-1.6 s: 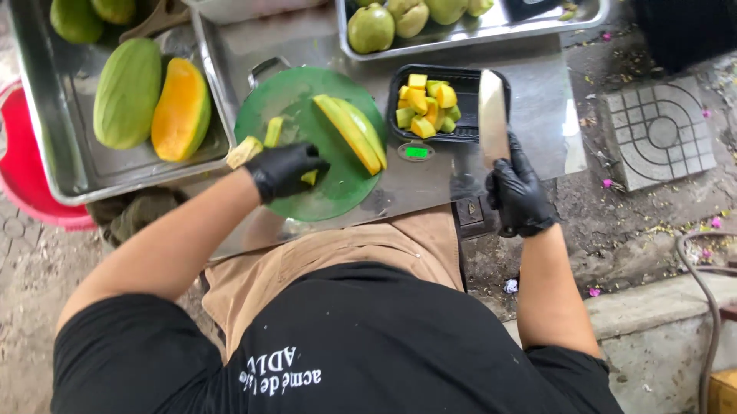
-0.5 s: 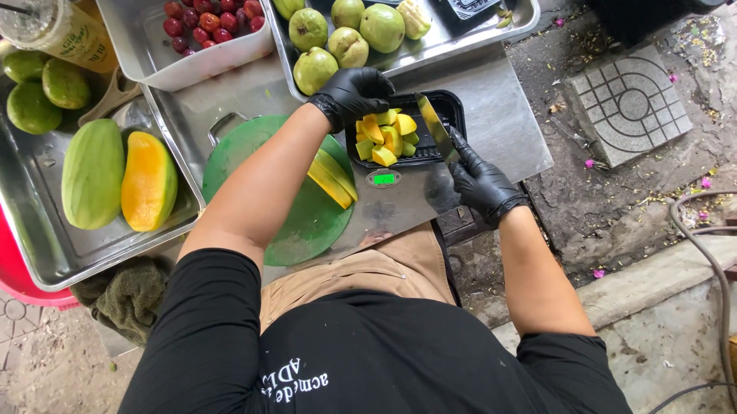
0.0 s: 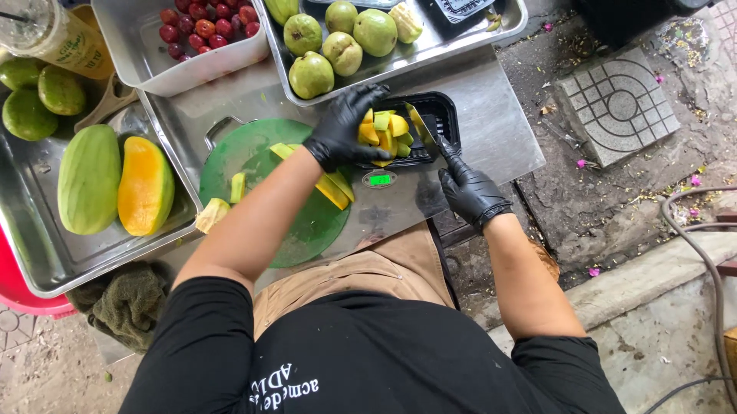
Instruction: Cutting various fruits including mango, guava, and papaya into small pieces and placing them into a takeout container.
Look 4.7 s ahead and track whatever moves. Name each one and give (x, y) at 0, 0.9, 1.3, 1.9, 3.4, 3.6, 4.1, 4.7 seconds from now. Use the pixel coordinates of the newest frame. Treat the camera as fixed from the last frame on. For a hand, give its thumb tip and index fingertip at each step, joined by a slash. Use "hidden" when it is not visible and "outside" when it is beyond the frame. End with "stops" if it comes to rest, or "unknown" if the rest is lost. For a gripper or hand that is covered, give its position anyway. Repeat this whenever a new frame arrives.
kitchen knife: (426, 136) (447, 124) (370, 160) (388, 192) (290, 208) (291, 209) (288, 202) (307, 215)
pink-fleshed green guava: (311, 76) (311, 76) (311, 76) (311, 76) (271, 214) (273, 214) (267, 217) (249, 227)
left hand: (388, 150)/(385, 96) (324, 139)/(306, 90) (227, 211)/(205, 179) (272, 143)/(257, 111) (295, 230)/(262, 193) (296, 226)/(263, 197) (297, 229)/(260, 198) (278, 242)/(250, 191)
right hand: (441, 174)/(442, 137) (456, 168)/(467, 123) (391, 203)/(396, 152) (414, 234)/(416, 187) (334, 240)/(309, 206) (337, 240)/(306, 208) (328, 237)/(298, 202) (345, 236)/(316, 206)

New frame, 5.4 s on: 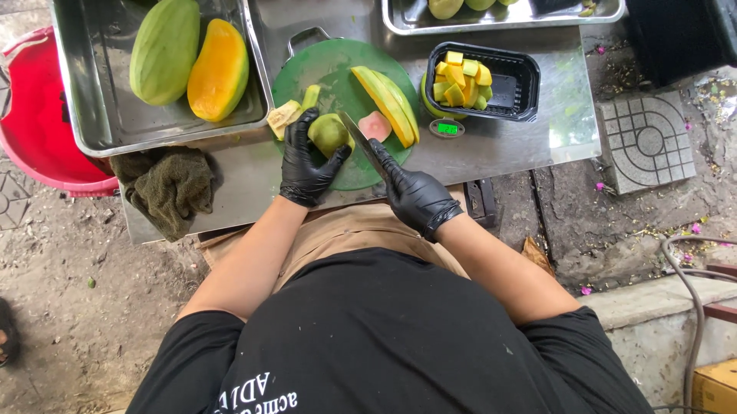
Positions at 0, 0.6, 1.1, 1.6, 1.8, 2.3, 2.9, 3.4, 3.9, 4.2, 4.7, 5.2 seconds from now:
kitchen knife: (362, 143) (357, 145) (403, 116) (468, 125) (477, 111) (369, 143) (351, 133) (363, 140) (426, 174) (438, 164) (433, 166) (433, 154)
long mango slices: (388, 105) (388, 105) (388, 105) (388, 105) (388, 105) (388, 105) (388, 105) (388, 105) (379, 109) (372, 74) (327, 72) (315, 68)
pink-fleshed green guava: (329, 135) (333, 138) (356, 143) (352, 152) (352, 152) (352, 152) (341, 138) stops
guava end trimmings: (375, 127) (375, 127) (375, 127) (404, 101) (133, 12) hidden hidden hidden hidden hidden hidden hidden
left hand: (345, 149)/(314, 115) (346, 151)/(324, 121) (368, 157)/(359, 124) (400, 119)/(398, 98) (175, 12)/outside (333, 175)/(297, 109) (351, 167)/(319, 125) (350, 150)/(317, 138) (384, 141)/(410, 134) (373, 91)/(387, 64) (374, 88)/(399, 55) (355, 144)/(348, 95)
right hand: (390, 185)/(374, 139) (371, 170)/(353, 145) (423, 168)/(422, 120) (479, 170)/(485, 123) (484, 156)/(496, 117) (395, 176)/(397, 160) (369, 152)/(374, 159) (394, 177)/(380, 136) (452, 215)/(446, 174) (457, 205)/(456, 162) (454, 205)/(454, 162) (449, 197)/(454, 152)

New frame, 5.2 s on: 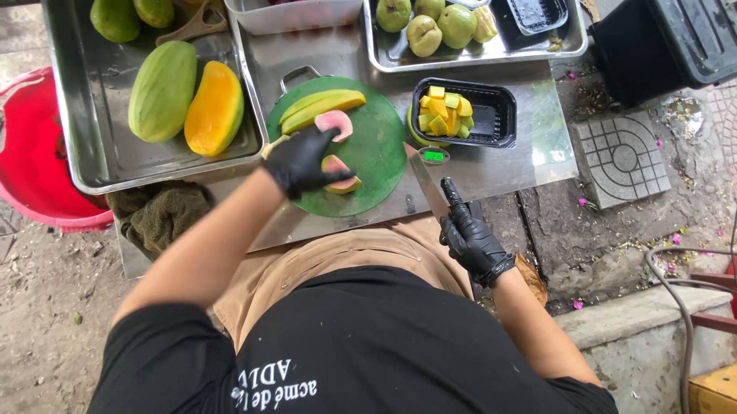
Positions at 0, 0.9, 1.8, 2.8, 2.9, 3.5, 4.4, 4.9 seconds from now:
kitchen knife: (426, 184) (372, 163) (370, 165) (366, 171) (365, 171) (368, 181) (353, 169) (370, 179)
pink-fleshed green guava: (339, 175) (355, 153) (350, 148) (359, 152) (358, 152) (356, 154) (363, 144) (363, 144)
left hand: (352, 176)/(344, 129) (351, 169)/(339, 152) (338, 162)/(331, 151) (354, 173)/(336, 148) (355, 174)/(334, 147) (351, 178)/(332, 152) (342, 184)/(343, 147) (346, 194)/(328, 166)
right hand: (443, 224)/(446, 181) (395, 188)/(398, 187) (387, 195)/(382, 160) (386, 198)/(378, 174) (384, 199)/(374, 171) (391, 206)/(382, 178) (386, 199)/(362, 168) (407, 209)/(385, 176)

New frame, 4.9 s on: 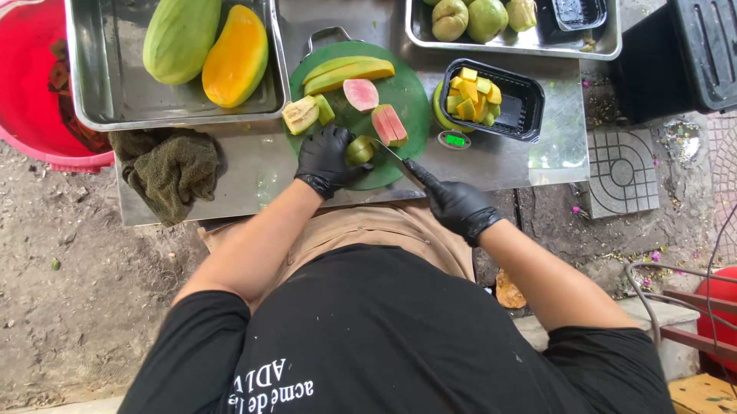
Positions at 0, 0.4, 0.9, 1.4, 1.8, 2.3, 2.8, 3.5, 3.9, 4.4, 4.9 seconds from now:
kitchen knife: (397, 162) (381, 160) (368, 154) (440, 142) (525, 158) (576, 212) (568, 187) (562, 48) (559, 44) (585, 47) (589, 41)
pink-fleshed green guava: (389, 125) (389, 125) (389, 125) (389, 125) (389, 125) hidden hidden (395, 131) (393, 126) (367, 143) (365, 145)
handful of green-skinned guava chunks: (360, 151) (358, 151) (358, 150) (364, 160) (411, 143) (516, 137) (522, 104) stops
left hand: (370, 174)/(355, 143) (356, 172)/(347, 145) (356, 171)/(342, 145) (360, 202)/(377, 169) (411, 153)/(426, 138) (509, 142)/(511, 144) (543, 93)/(546, 86) (412, 159)/(400, 92) (397, 151)/(395, 98) (380, 163)/(374, 117) (371, 168)/(369, 122)
right hand: (430, 198)/(414, 161) (408, 194)/(397, 156) (390, 195)/(384, 156) (454, 187)/(462, 149) (510, 205)/(535, 171) (554, 242)/(586, 225) (545, 223)/(577, 203) (534, 92)/(586, 47) (530, 99)/(583, 50) (539, 80)/(603, 54) (534, 84)/(620, 46)

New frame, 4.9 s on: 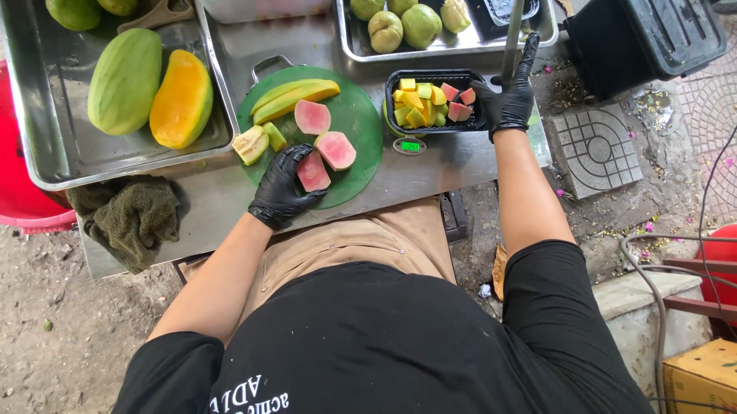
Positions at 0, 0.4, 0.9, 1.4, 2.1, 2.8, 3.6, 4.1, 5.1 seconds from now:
kitchen knife: (512, 39) (499, 51) (520, 76) (516, 61) (477, 70) (318, 169) (319, 168) (347, 153) (314, 165)
left hand: (321, 193)/(310, 150) (407, 128)/(400, 98) (401, 110)/(401, 103) (409, 111)/(392, 67) (416, 128)/(402, 76) (328, 188)/(286, 141) (321, 194)/(293, 174) (304, 180)/(330, 160) (309, 192)/(293, 169)
right hand: (473, 87)/(540, 40) (473, 96)/(525, 51) (491, 117)/(538, 81) (485, 98)/(538, 66) (465, 112)/(510, 67) (358, 204)/(332, 170) (355, 207)/(333, 169) (372, 188)/(363, 151) (354, 209)/(328, 168)

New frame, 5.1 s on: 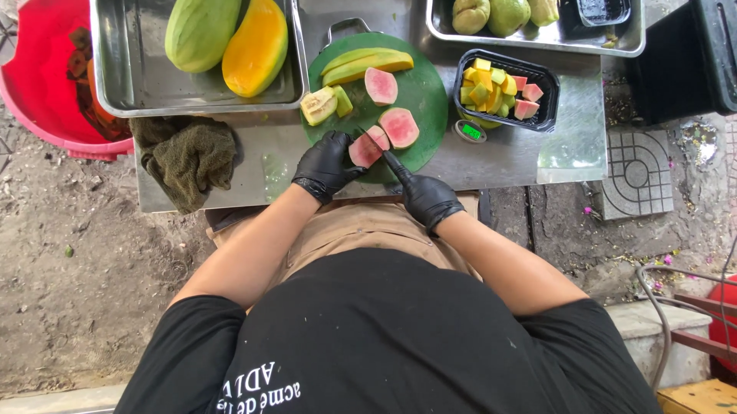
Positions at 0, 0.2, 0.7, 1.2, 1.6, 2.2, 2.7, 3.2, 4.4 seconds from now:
kitchen knife: (374, 143) (374, 144) (365, 151) (408, 139) (518, 171) (578, 183) (565, 94) (570, 87) (572, 90)
pink-fleshed green guava: (368, 146) (367, 149) (366, 147) (371, 146) (398, 161) (533, 118) (520, 125) (517, 127) (531, 99)
left hand: (363, 169)/(351, 143) (363, 168)/(350, 147) (359, 170)/(346, 148) (385, 175)/(358, 120) (407, 174)/(407, 137) (523, 130)/(560, 109) (516, 119)/(542, 107) (519, 114)/(525, 107) (408, 162)/(404, 100)
right hand: (405, 194)/(389, 148) (395, 197)/(387, 147) (397, 191)/(379, 154) (426, 182)/(428, 145) (513, 213)/(535, 180) (552, 215)/(585, 196) (531, 132)/(587, 102) (534, 127)/(586, 99) (547, 143)/(589, 112)

